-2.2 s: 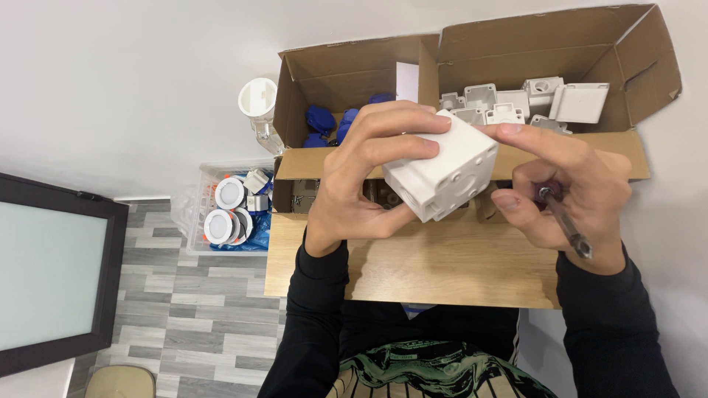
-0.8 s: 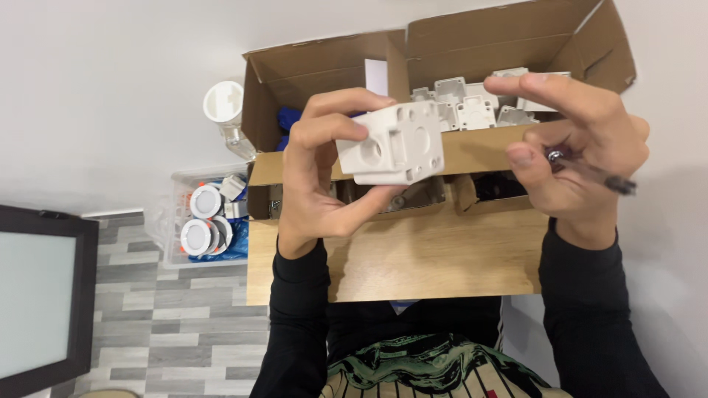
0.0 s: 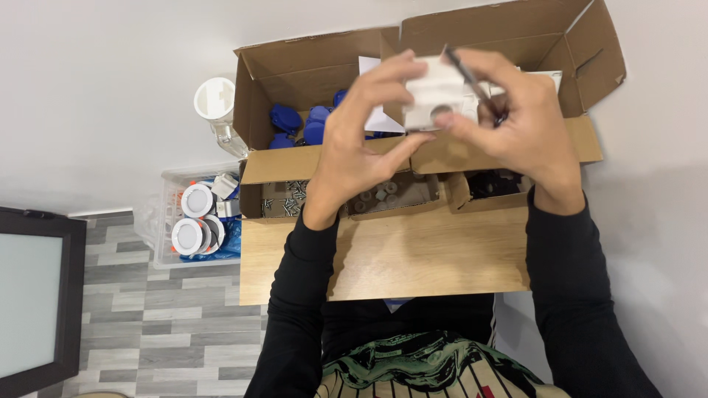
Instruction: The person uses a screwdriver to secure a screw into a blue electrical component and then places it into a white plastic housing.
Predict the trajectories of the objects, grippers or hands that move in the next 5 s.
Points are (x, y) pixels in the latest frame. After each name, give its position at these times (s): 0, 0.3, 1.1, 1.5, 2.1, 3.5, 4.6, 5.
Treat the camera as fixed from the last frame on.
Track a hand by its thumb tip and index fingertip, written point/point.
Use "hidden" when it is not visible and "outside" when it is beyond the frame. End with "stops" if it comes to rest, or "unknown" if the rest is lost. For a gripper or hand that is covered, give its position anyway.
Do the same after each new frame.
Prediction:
white plastic housing: (440, 94) (451, 52) (420, 83) (420, 83) (420, 83) hidden hidden hidden
orange-handled screwdriver: (480, 91) (469, 54) (487, 44) (540, 41) (556, 165) (481, 226) stops
blue electrical socket: hidden hidden hidden hidden (298, 100) (418, 284) (411, 269) (409, 266)
left hand: (433, 132)/(414, 96) (386, 100)/(359, 80) (339, 92)/(321, 73) (337, 131)/(306, 115) (320, 110)/(294, 81) (426, 307)/(419, 262) (422, 294)/(414, 251) (421, 296)/(410, 250)
right hand: (438, 118)/(447, 59) (440, 67)/(470, 28) (501, 58)/(498, 57) (552, 66)/(549, 51) (543, 162)/(520, 153) (506, 187)/(532, 213) (519, 174)/(541, 182) (549, 189)/(544, 183)

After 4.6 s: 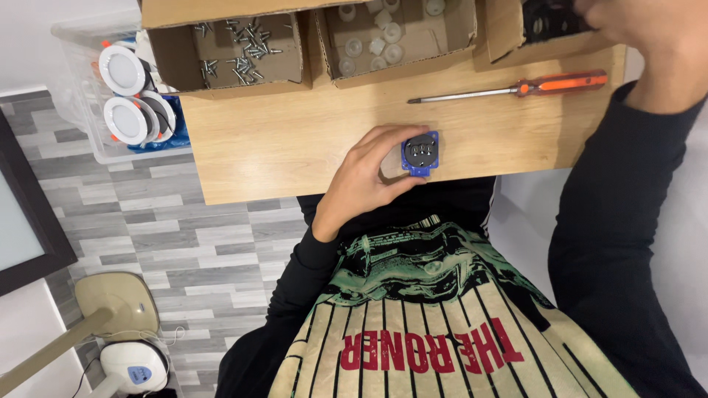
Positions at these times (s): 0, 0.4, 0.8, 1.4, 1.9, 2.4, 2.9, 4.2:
black rubber gasket: hidden (605, 14) (483, 126) (440, 146) (414, 132) (424, 141) stops
left hand: (430, 182)/(426, 128) (431, 186)/(420, 126) (395, 149)/(391, 119) (406, 148)/(424, 138) (416, 161)/(409, 151) (414, 153)/(415, 152) stops
right hand: (576, 0)/(605, 13) (639, 18)/(634, 7) (506, 122)/(516, 113) (461, 137)/(460, 128) (450, 146)/(453, 136) (443, 144)/(442, 149) (443, 142)/(441, 145) (439, 141)/(437, 144)

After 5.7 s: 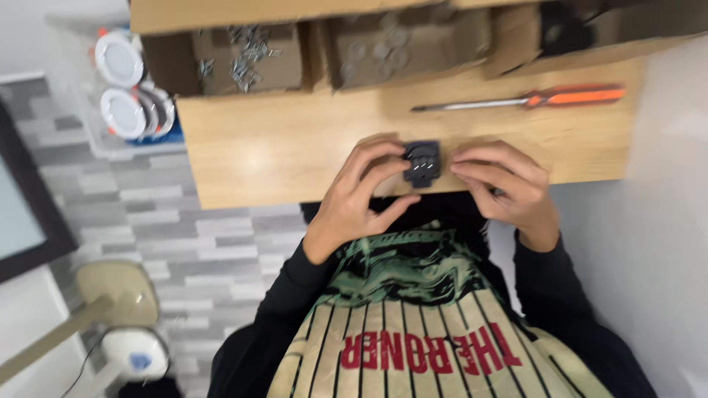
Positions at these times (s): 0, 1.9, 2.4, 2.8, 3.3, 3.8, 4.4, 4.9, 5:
blue electrical socket: (421, 163) (407, 166) (393, 171) (382, 169) (408, 183) (430, 176) stops
black rubber gasket: (421, 164) (407, 166) (395, 171) (385, 169) hidden hidden hidden hidden hidden
white plastic housing: hidden (639, 3) (464, 155) (433, 167) (434, 171) (439, 168) (439, 170) (433, 174) (431, 174)
left hand: (421, 194)/(413, 160) (413, 189)/(402, 139) (404, 196)/(368, 150) (384, 197)/(362, 155) (410, 206)/(402, 156) (432, 200)/(431, 169) stops
right hand: (454, 168)/(450, 168) (628, 55)/(641, 38) (451, 178)/(493, 118) (428, 182)/(446, 133) (428, 187)/(438, 135) (428, 190)/(435, 132) (429, 190)/(433, 133) (450, 175)/(436, 136) (453, 169)/(437, 137)

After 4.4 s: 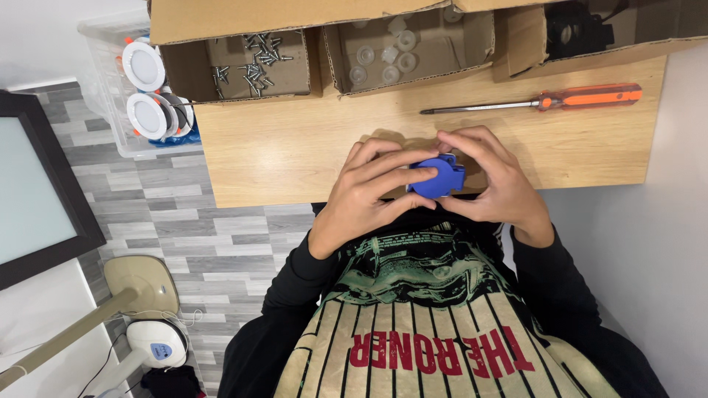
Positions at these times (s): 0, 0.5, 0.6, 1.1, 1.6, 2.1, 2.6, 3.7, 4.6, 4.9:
blue electrical socket: (435, 178) (435, 176) (434, 177) (433, 174) (431, 174) (431, 176) (430, 175) (429, 184) (436, 206) (426, 199)
white plastic housing: (445, 170) (437, 174) (435, 174) (422, 175) (418, 175) (421, 176) (420, 173) (434, 173) (442, 176) (444, 178)
translucent plastic plug: hidden hidden hidden hidden hidden hidden (465, 145) (463, 179) (465, 179) (463, 186)
left hand: (435, 202)/(435, 171) (435, 202)/(436, 171) (436, 202)/(437, 172) (438, 203)/(432, 174) (434, 198)/(432, 168) (434, 198)/(437, 172) (433, 192)/(445, 173) (438, 200)/(433, 173) (441, 207)/(434, 205) (433, 209)/(419, 193)
right hand: (435, 190)/(438, 133) (455, 175)/(442, 136) (459, 170)/(442, 137) (432, 146)/(414, 121) (339, 57)/(367, 60) (343, 60)/(349, 45) (454, 155)/(463, 134) (467, 185)/(468, 169) (467, 186)/(464, 171) (463, 195)/(465, 174)

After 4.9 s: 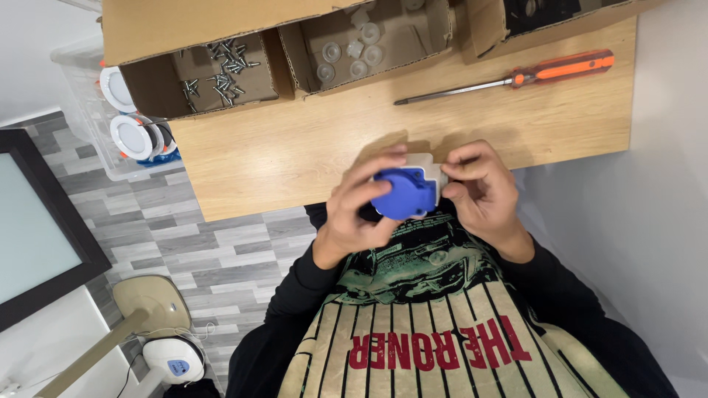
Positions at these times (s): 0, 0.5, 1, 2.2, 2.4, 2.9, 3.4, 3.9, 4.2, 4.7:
orange-handled screwdriver: (507, 81) (507, 81) (507, 81) (495, 98) (505, 115) (365, 93) (208, 89) (211, 89) (257, 102) (394, 115)
blue electrical socket: (403, 193) (379, 189) (391, 212) (392, 192) (391, 191) (378, 187) (372, 187) stops
white plastic housing: (418, 170) (391, 172) (397, 178) (381, 191) (379, 191) (368, 188) (364, 188) stops
translucent plastic plug: (441, 176) (417, 176) (421, 182) hidden hidden hidden hidden hidden hidden hidden
small metal screw: hidden hidden hidden hidden hidden hidden hidden hidden (207, 108) (251, 119)
left hand: (412, 203)/(394, 188) (399, 204)/(368, 172) (394, 214)/(370, 201) (406, 201)/(386, 171) (407, 201)/(388, 168) (407, 202)/(379, 161) (400, 196)/(375, 156) (402, 196)/(375, 154) (405, 197)/(375, 148) (306, 175)/(291, 144)
right hand: (442, 185)/(443, 164) (410, 187)/(410, 162) (433, 207)/(430, 163) (543, 96)/(555, 82) (568, 122)/(588, 106) (477, 111)/(483, 59) (266, 80)/(268, 56) (290, 77)/(299, 42) (351, 91)/(371, 54) (521, 114)/(530, 70)

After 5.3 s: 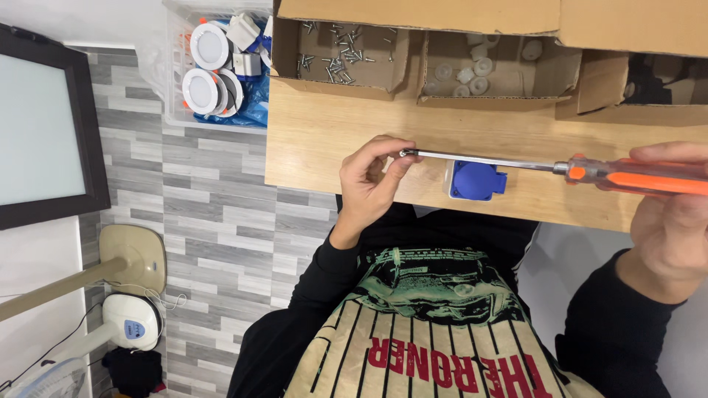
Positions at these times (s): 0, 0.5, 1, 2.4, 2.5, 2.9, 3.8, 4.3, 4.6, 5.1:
orange-handled screwdriver: (570, 169) (577, 183) (650, 195) (594, 152) (607, 156) (590, 145) (588, 159) (579, 167) (574, 163) (583, 176)
blue electrical socket: (477, 180) (477, 180) (483, 176) (489, 175) stops
small metal screw: (404, 153) (421, 164) (472, 181) (531, 154) (543, 151) (526, 155) (534, 154) (527, 154) (526, 155) (536, 155)
left hand: (411, 157)/(412, 146) (420, 163)/(425, 155) (487, 202)/(484, 162) (498, 206)/(492, 155) stops
right hand: (695, 195)/(638, 159) (701, 212)/(647, 167) outside/(697, 203) (563, 191)/(614, 104) (632, 176)/(629, 121) (544, 169)/(616, 102) (548, 177)/(610, 110) (601, 188)/(562, 132) (567, 203)/(582, 134) (530, 192)/(610, 147)

